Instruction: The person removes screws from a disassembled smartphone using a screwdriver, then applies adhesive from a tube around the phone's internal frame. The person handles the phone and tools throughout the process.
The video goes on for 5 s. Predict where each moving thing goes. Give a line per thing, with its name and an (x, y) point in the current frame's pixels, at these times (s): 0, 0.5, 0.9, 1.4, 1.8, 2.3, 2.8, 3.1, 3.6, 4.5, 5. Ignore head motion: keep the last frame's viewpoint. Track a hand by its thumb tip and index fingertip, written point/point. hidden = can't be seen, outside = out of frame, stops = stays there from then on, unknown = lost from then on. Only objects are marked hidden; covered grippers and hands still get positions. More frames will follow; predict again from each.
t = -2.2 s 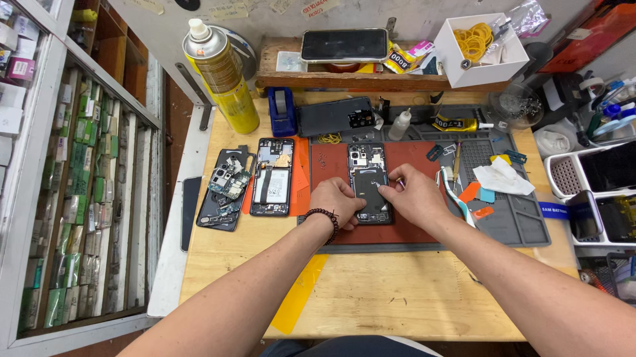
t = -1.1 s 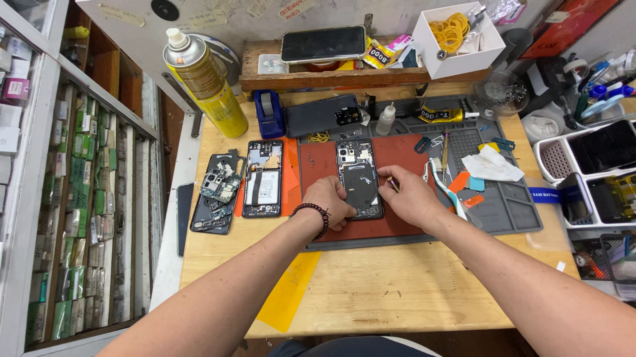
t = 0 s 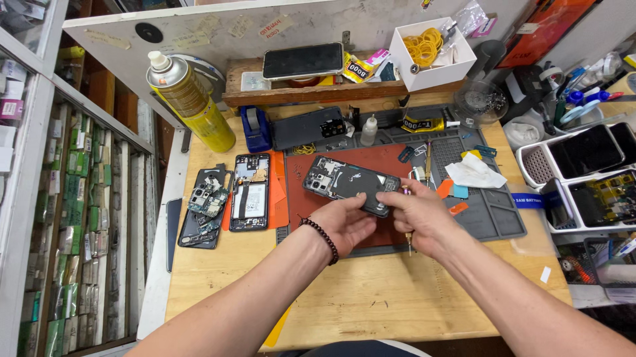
opened black smartphone with black inner cover: (352, 185) (343, 208) (354, 198) stops
gold precision screwdriver: (408, 220) (391, 174) (431, 162) (435, 167) (431, 139) (423, 140) (391, 153) (382, 160) (387, 154) stops
left hand: (364, 193)/(370, 203) (354, 191)/(352, 188) (341, 170)/(340, 174) (333, 179)/(318, 178) (342, 185)/(346, 176) (344, 187)/(347, 180) (361, 173)/(356, 173) (353, 177)/(350, 181) (352, 174)/(350, 176) (353, 179)/(350, 181) (356, 178)/(354, 172)
right hand: (379, 197)/(386, 185) (374, 188)/(370, 174) (446, 135)/(429, 149) (430, 164)/(433, 162) (425, 135)/(447, 119) (415, 137)/(437, 123) (388, 150)/(407, 131) (382, 157)/(398, 137) (383, 152)/(402, 131) (382, 156)/(398, 133) (386, 152)/(394, 140)

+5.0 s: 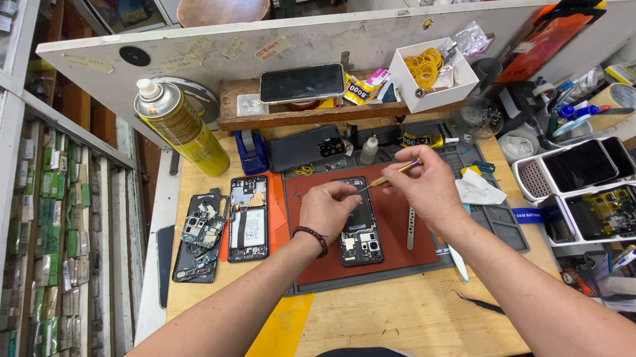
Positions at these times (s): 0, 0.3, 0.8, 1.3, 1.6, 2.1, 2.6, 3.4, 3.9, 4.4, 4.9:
gold precision screwdriver: (391, 176) (383, 166) (376, 165) hidden hidden hidden hidden hidden hidden (417, 168) (410, 170)
left hand: (359, 199)/(356, 192) (369, 216)/(355, 183) (367, 216)/(355, 185) (363, 216)/(356, 184) (360, 217)/(355, 185) stops
right hand: (389, 172)/(396, 159) (380, 164)/(383, 151) (375, 166)/(378, 153) (366, 163)/(355, 149) (364, 164)/(361, 153) (358, 160)/(366, 154) (356, 160)/(364, 154) (361, 158)/(354, 152) (364, 161)/(360, 153) (409, 160)/(410, 153) (411, 162)/(414, 155)

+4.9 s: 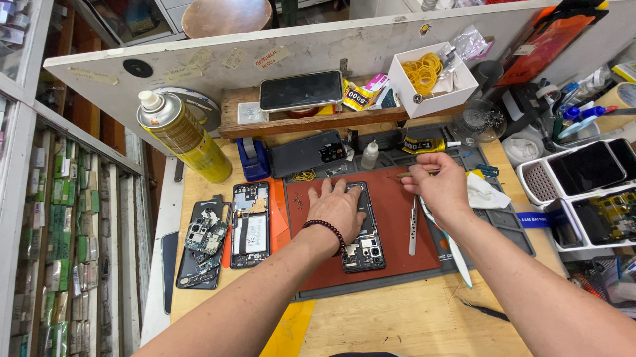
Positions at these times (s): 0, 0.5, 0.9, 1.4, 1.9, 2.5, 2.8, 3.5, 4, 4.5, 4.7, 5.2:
gold precision screwdriver: (412, 175) (402, 179) (388, 184) (386, 184) (385, 188) (382, 189) (380, 172) (361, 169) hidden hidden hidden hidden
left hand: (360, 218)/(355, 192) (373, 187)/(368, 176) (357, 191)/(356, 188) (353, 196)/(350, 195) (353, 199)/(351, 198) (359, 211)/(352, 192) (361, 223)/(352, 192) (362, 220)/(352, 196) (358, 219)/(353, 198) stops
right hand: (413, 166)/(415, 159) (415, 174)/(413, 168) (400, 175)/(400, 168) (387, 175)/(389, 165) (386, 180)/(388, 169) (381, 185)/(378, 172) (377, 170)/(374, 157) (366, 171)/(356, 158) (357, 171)/(358, 166) (351, 172)/(354, 164) (351, 172)/(348, 159) (357, 170)/(352, 159)

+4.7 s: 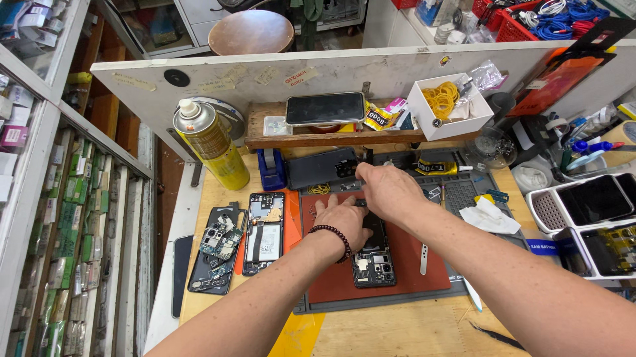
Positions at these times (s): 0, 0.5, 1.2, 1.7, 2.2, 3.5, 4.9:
gold precision screwdriver: hidden hidden (428, 189) (407, 193) (384, 204) (377, 200) hidden
left hand: (368, 236)/(363, 213) (367, 235)/(364, 214) (366, 235)/(363, 212) (375, 204)/(364, 195) (354, 210)/(353, 211) (356, 223)/(347, 205) (344, 234)/(344, 226)
right hand: (365, 188)/(363, 176) (372, 187)/(367, 176) (426, 183)/(427, 178) (420, 188)/(419, 182) (392, 198)/(389, 192) (382, 197)/(376, 185) (344, 189)/(345, 179)

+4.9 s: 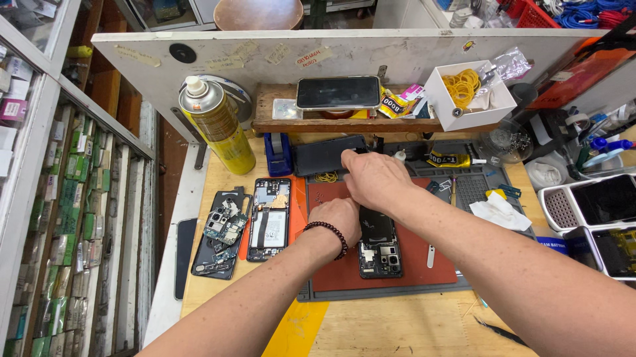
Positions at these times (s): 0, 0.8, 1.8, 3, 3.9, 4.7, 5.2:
gold precision screwdriver: hidden hidden hidden (490, 192) (438, 202) (461, 212) (427, 207)
left hand: (350, 224)/(350, 215) (350, 222)/(356, 209) (352, 223)/(350, 215) (359, 222)/(351, 216) (393, 192)/(400, 202) (394, 197)/(400, 190) (391, 221)/(382, 210)
right hand: (353, 177)/(354, 167) (353, 175)/(362, 169) (352, 176)/(357, 165) (485, 187)/(492, 180) (447, 201)/(444, 186) (477, 209)/(479, 201) (433, 205)/(430, 192)

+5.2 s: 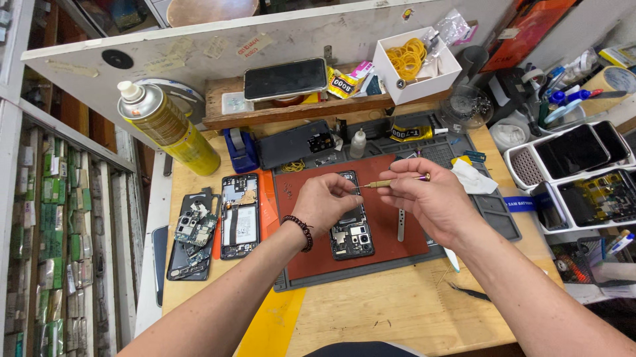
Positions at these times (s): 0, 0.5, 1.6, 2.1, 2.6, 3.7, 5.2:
gold precision screwdriver: (391, 182) (378, 189) (339, 169) (327, 170) (326, 171) (326, 170) (378, 185)
left hand: (361, 201)/(351, 192) (346, 202)/(341, 204) (318, 214)/(329, 188) (323, 211)/(331, 191) (324, 210)/(331, 191) (321, 215)/(331, 190) (352, 193)/(348, 189)
right hand: (395, 179)/(393, 167) (381, 186)/(381, 174) (341, 170)/(336, 159) (321, 162)/(324, 155) (325, 165)/(329, 161) (325, 167)/(323, 153) (390, 174)/(388, 171)

